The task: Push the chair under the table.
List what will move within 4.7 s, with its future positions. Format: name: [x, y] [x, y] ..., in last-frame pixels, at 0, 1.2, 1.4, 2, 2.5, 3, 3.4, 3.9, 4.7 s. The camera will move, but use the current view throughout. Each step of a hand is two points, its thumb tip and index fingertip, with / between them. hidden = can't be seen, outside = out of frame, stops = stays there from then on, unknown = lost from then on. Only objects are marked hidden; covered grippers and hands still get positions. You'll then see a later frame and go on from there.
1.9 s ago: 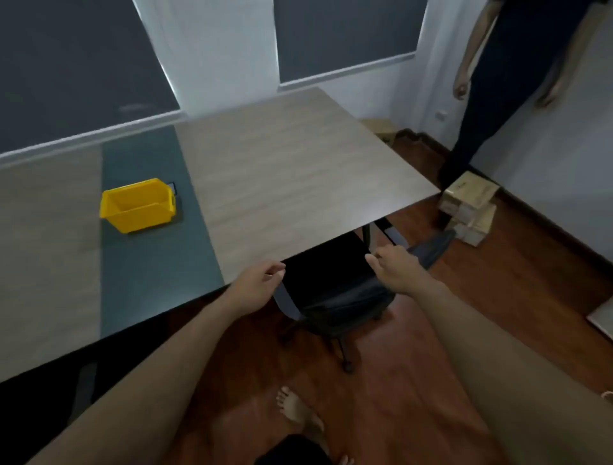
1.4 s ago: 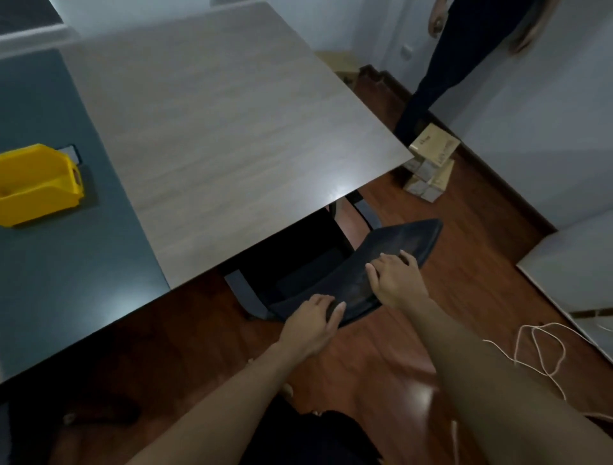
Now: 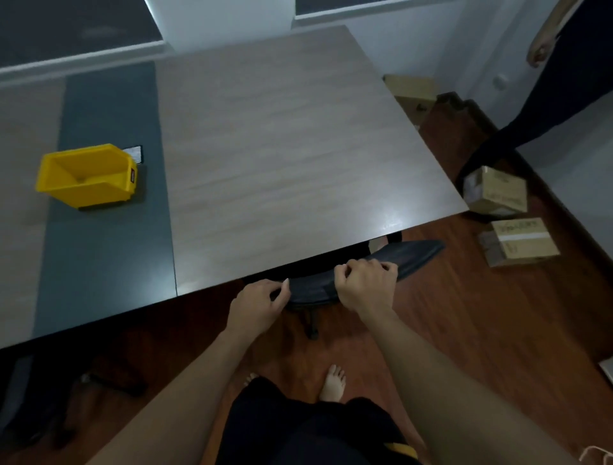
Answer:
black mesh office chair: [330, 283] [317, 282] stops
black mesh office chair: [34, 398] [34, 398] [34, 398] [34, 398] outside outside outside outside outside
left hand: [286, 280]/[285, 293] outside outside outside outside outside outside outside outside
right hand: [347, 267]/[352, 286] outside/[23, 408] outside outside outside outside outside outside outside

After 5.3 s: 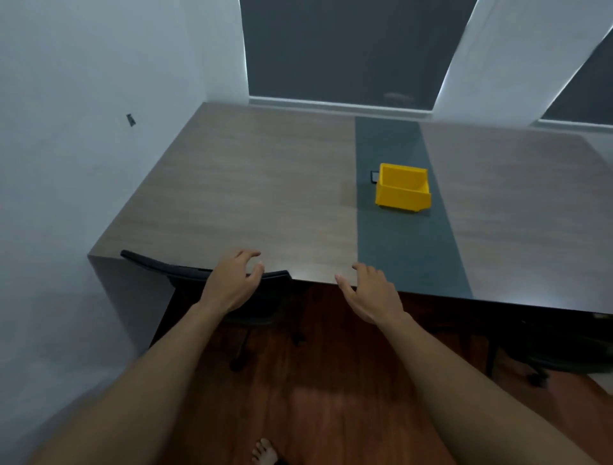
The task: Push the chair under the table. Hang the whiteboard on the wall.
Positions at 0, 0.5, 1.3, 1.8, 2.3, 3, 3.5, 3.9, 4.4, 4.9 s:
left hand: [262, 263]/[260, 254] [364, 283]/[355, 272] [393, 258]/[381, 248] [392, 267]/[383, 249] [389, 270]/[383, 250] [388, 261]/[383, 242] [388, 260]/[383, 241] [390, 254]/[383, 238] [391, 230]/[378, 224] [380, 239]/[360, 232]
right hand: [338, 274]/[355, 266] [462, 295]/[469, 281] [428, 263]/[434, 258] [415, 271]/[423, 252] [414, 272]/[425, 252] [413, 262]/[423, 243] [414, 261]/[423, 242] [411, 255]/[420, 238] [429, 239]/[434, 228] [417, 230]/[410, 217]

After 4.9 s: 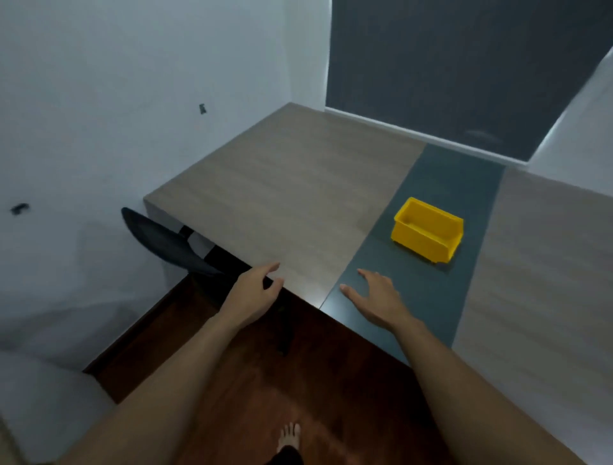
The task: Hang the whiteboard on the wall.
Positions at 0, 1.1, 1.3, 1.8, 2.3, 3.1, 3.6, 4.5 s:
left hand: [283, 276]/[278, 262] outside outside outside outside outside outside outside
right hand: [340, 285]/[359, 269] outside outside outside outside outside outside outside

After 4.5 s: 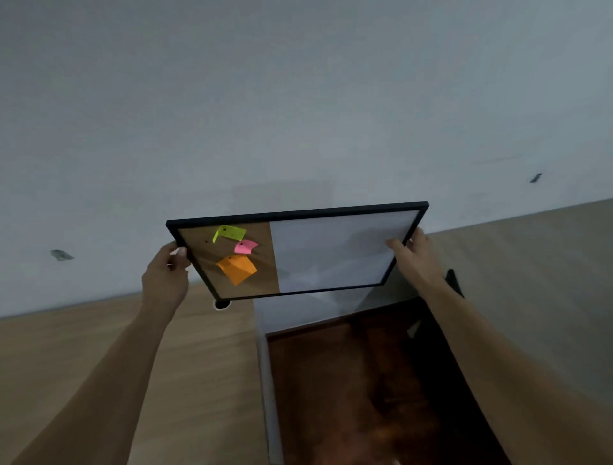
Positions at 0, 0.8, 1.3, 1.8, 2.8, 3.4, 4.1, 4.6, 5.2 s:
black-framed whiteboard with sticky notes: [302, 254] [409, 235] [424, 212] [420, 199] [435, 199] [448, 200] [477, 197] stops
left hand: [182, 249]/[184, 245] [310, 234]/[314, 233] [352, 208]/[354, 213] [359, 195]/[358, 206] [382, 220]/[375, 223] [394, 225]/[390, 235] [424, 217]/[415, 228] [433, 223]/[422, 235] [483, 261]/[490, 266]
right hand: [386, 239]/[401, 229] [529, 185]/[503, 218] [506, 164]/[502, 193] [489, 150]/[491, 179] [467, 166]/[470, 174] [458, 174]/[461, 180] [481, 164]/[490, 174] [489, 172]/[494, 187] [544, 292]/[533, 292]

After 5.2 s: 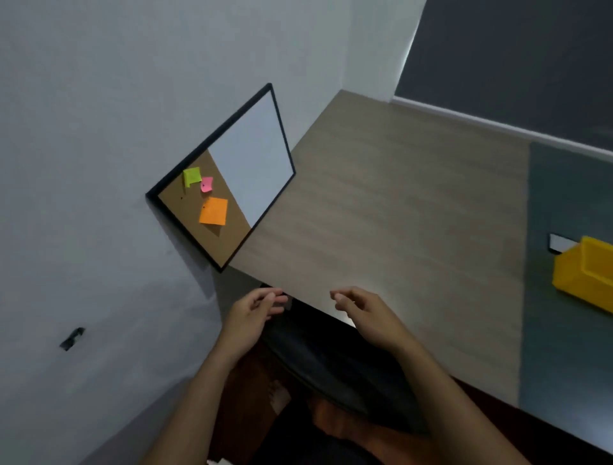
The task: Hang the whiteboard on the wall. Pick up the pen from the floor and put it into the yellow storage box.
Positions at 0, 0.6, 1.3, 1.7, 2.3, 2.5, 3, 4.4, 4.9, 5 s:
left hand: [270, 296]/[281, 293] [453, 385]/[463, 389] outside outside unknown
right hand: [338, 295]/[331, 294] [567, 450]/[545, 431] outside outside outside unknown

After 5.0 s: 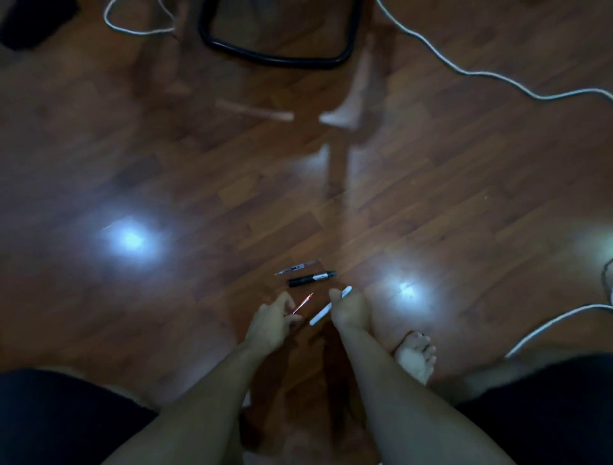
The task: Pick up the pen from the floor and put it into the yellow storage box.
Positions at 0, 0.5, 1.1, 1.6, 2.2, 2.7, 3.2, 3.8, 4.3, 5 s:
white marker with green cap: hidden [321, 268] [10, 260] outside outside outside hidden outside outside outside

